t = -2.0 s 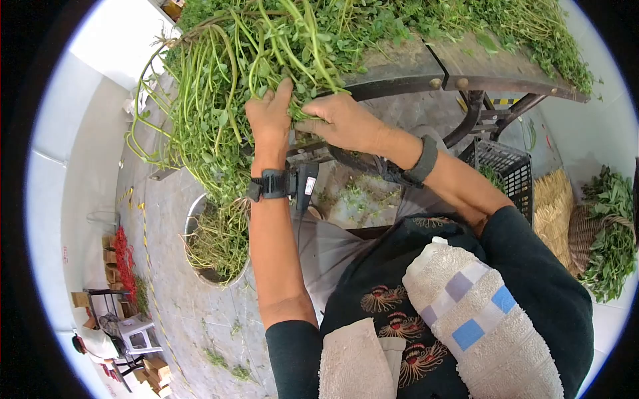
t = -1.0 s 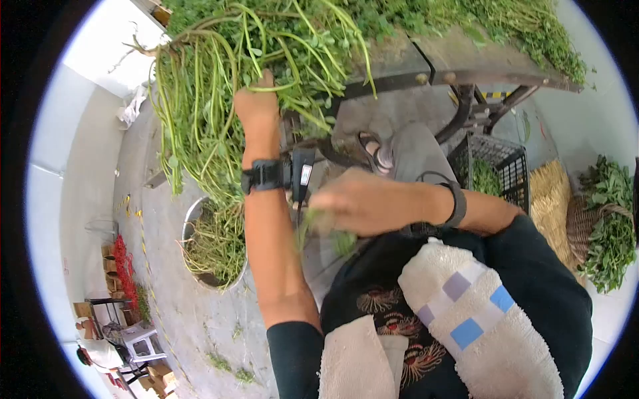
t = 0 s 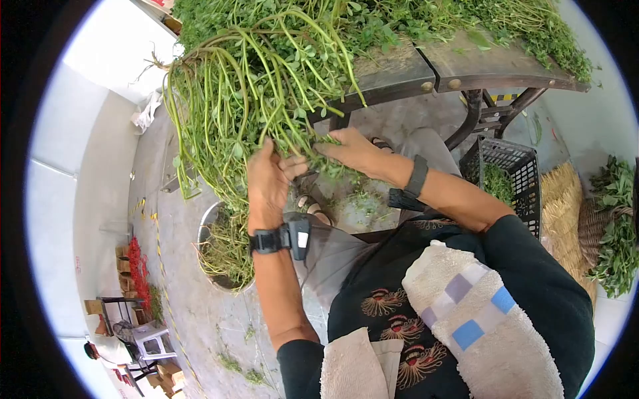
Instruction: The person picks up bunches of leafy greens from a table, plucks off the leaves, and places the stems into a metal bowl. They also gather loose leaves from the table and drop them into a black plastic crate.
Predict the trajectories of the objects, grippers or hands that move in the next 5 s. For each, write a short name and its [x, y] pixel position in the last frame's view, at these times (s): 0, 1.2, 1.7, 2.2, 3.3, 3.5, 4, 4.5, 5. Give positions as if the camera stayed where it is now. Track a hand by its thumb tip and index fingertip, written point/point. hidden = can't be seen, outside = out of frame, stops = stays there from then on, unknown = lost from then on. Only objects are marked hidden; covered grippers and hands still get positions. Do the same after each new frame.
long-stemmed leafy plant with root: [250, 90] [249, 111] [247, 113] [252, 111] [219, 109] [221, 104] [223, 112] [227, 110] [230, 110]
handful of leafy sprigs: [336, 165] [336, 213] [346, 187] [364, 246] [287, 178] [296, 164] [306, 154] [319, 157] [306, 161]
left hand: [274, 133]/[281, 132] [290, 149]/[294, 153] [304, 155]/[313, 155] [299, 168]/[307, 167] [243, 143]/[234, 137] [251, 140]/[239, 137] [286, 150]/[276, 144] [256, 162]/[264, 156] [221, 186]/[223, 180]
right hand: [317, 150]/[318, 152] [340, 224]/[338, 220] [331, 172]/[328, 173] [345, 244]/[340, 231] [259, 153]/[254, 141] [272, 134]/[274, 124] [262, 128]/[270, 129] [296, 123]/[292, 132] [273, 134]/[276, 129]

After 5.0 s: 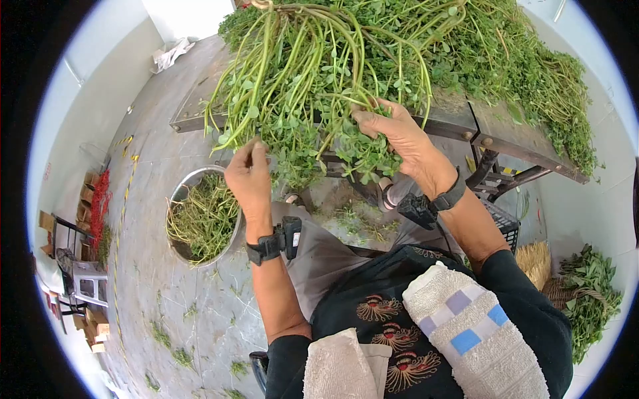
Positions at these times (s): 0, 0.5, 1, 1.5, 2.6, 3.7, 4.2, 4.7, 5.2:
long-stemmed leafy plant with root: [305, 75] [298, 73] [302, 73] [307, 77] [311, 75] [322, 68] [322, 70] [313, 73] [315, 71]
handful of leafy sprigs: [369, 153] [350, 157] [364, 148] [370, 157] [373, 159] [377, 159] [390, 149] [476, 181] hidden
left hand: [259, 142]/[259, 138] [282, 128]/[275, 124] [280, 130]/[277, 123] [287, 133]/[283, 127] [323, 127]/[322, 124] [379, 90]/[349, 101] [383, 64]/[366, 88] [367, 75]/[330, 93] [309, 68]/[260, 44]
right hand: [355, 114]/[352, 112] [335, 105]/[322, 125] [354, 96]/[346, 109] [350, 118]/[344, 126] [346, 124]/[345, 122] [368, 145]/[376, 146] [383, 135]/[397, 137] [481, 160]/[479, 153] [505, 220]/[509, 227]

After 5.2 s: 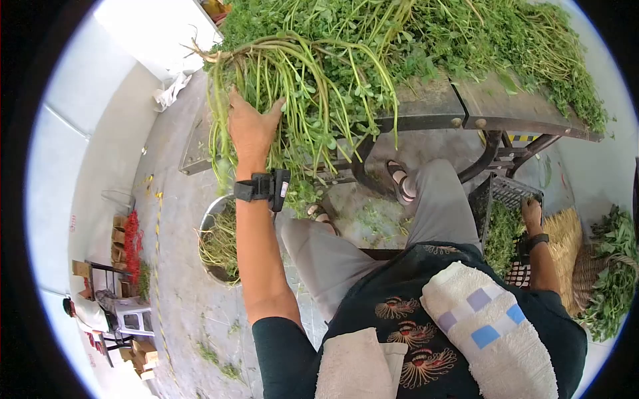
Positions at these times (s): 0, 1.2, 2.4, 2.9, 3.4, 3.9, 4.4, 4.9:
long-stemmed leafy plant with root: [285, 100] [255, 94] [239, 107] [250, 112] [246, 107] [246, 113] [241, 124] [237, 120]
handful of leafy sprigs: hidden hidden hidden hidden [240, 77] [281, 87] [271, 142] [277, 165]
left hand: [277, 99]/[228, 90] [223, 92]/[226, 94] [229, 82]/[241, 93] [233, 75]/[237, 91] [230, 68]/[227, 79] [195, 97]/[206, 105] [226, 147]/[241, 155] [227, 156]/[235, 154]
right hand: [523, 196]/[529, 202] [485, 162]/[483, 162] [244, 93]/[248, 100] [241, 93]/[247, 101] [246, 82]/[244, 91] [262, 69]/[260, 78] [255, 131]/[259, 142] [259, 173]/[267, 171]

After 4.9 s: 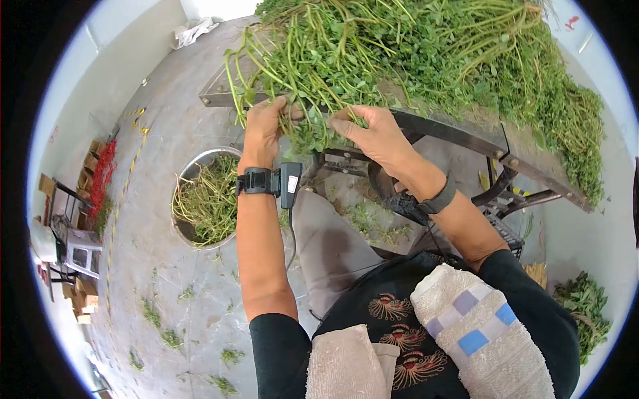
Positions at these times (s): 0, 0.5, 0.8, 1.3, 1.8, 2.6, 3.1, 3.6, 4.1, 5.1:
handful of leafy sprigs: [354, 125] [323, 124] [323, 123] [336, 147] [321, 151] [332, 204] [335, 151] [326, 168] [344, 142] [338, 174]
left hand: [281, 97]/[288, 98] [285, 97]/[294, 100] [298, 95]/[304, 99] [283, 92]/[309, 94] [280, 93]/[307, 95] [286, 96]/[293, 104] [275, 96]/[310, 97] [284, 100]/[291, 105] [295, 95]/[305, 105] [307, 97]/[313, 108]
right hand: [334, 125]/[334, 127] [309, 122]/[314, 125] [313, 120]/[319, 126] [320, 134]/[320, 131] [309, 134]/[315, 140] [317, 181]/[324, 195] [315, 137]/[319, 133] [314, 175]/[318, 165] [327, 121]/[323, 117] [327, 163]/[331, 165]

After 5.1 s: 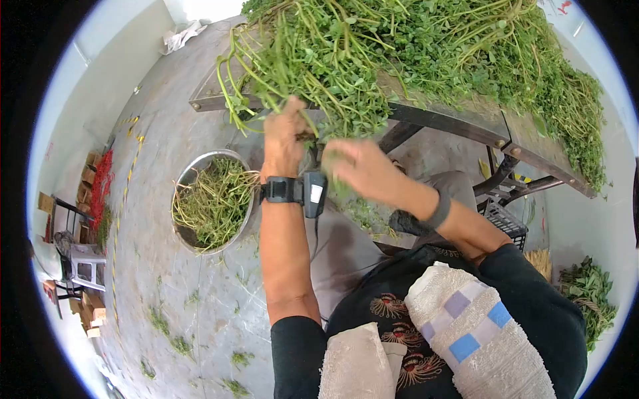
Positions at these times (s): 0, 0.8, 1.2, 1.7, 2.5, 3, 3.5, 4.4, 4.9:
handful of leafy sprigs: [337, 175] [345, 146] [336, 147] [354, 164] [344, 154] [367, 147] [343, 146] [329, 149] [346, 164]
left hand: [300, 95]/[307, 106] [302, 93]/[299, 102] [302, 94]/[300, 104] [278, 92]/[281, 107] [315, 102]/[315, 113] [284, 104]/[289, 109] [292, 104]/[299, 110] [304, 107]/[305, 112] [291, 101]/[298, 113]
right hand: [325, 164]/[329, 165] [329, 124]/[327, 122] [316, 123]/[315, 126] [353, 132]/[351, 142] [335, 135]/[339, 137] [363, 116]/[358, 125] [328, 124]/[331, 120] [319, 128]/[322, 132] [340, 147]/[333, 142]

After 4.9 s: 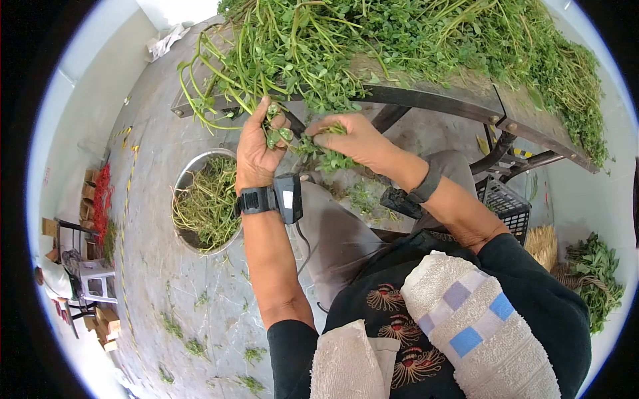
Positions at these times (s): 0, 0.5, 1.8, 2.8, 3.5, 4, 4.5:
long-stemmed leafy plant with root: [272, 65] [273, 57] [283, 31] [264, 44] [278, 35] [266, 37] [260, 35]
handful of leafy sprigs: [327, 155] [328, 146] [376, 157] [335, 139] [337, 145] [311, 103] [286, 66]
left hand: [266, 96]/[274, 108] [268, 98]/[275, 110] [264, 45]/[242, 44] [216, 75]/[219, 81] [266, 69]/[258, 57] [251, 65]/[252, 66] [275, 73]/[266, 67]
right hand: [319, 138]/[313, 133] [319, 126]/[315, 132] [361, 146]/[356, 146] [312, 117]/[309, 119] [316, 122]/[311, 125] [284, 71]/[282, 85] [265, 49]/[271, 54]

